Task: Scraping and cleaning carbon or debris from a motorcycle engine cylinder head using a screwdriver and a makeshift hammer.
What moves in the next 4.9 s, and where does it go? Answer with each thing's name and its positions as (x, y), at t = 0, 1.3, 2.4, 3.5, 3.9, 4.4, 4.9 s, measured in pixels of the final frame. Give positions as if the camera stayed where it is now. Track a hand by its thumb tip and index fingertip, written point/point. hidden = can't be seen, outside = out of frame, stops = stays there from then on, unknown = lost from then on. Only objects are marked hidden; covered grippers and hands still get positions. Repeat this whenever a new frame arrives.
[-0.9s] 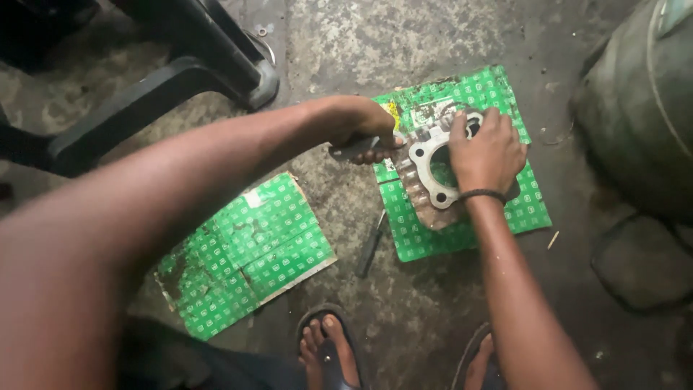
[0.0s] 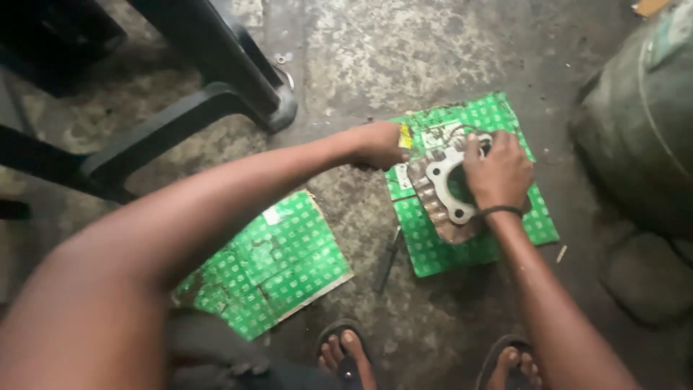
flat grey metal scraper blade: hidden (394, 158) hidden hidden (411, 171) (372, 181) (368, 171)
left hand: (401, 158)/(387, 159) (405, 161)/(394, 170) (391, 151)/(389, 147) (419, 173)/(411, 167) (409, 181)/(399, 178) (399, 183)/(365, 185) (359, 158)/(361, 150)
right hand: (469, 137)/(490, 143) (457, 136)/(487, 139) (462, 133)/(489, 141) (460, 138)/(484, 142) (456, 140)/(475, 142) (440, 145)/(455, 140) (436, 140)/(456, 133)

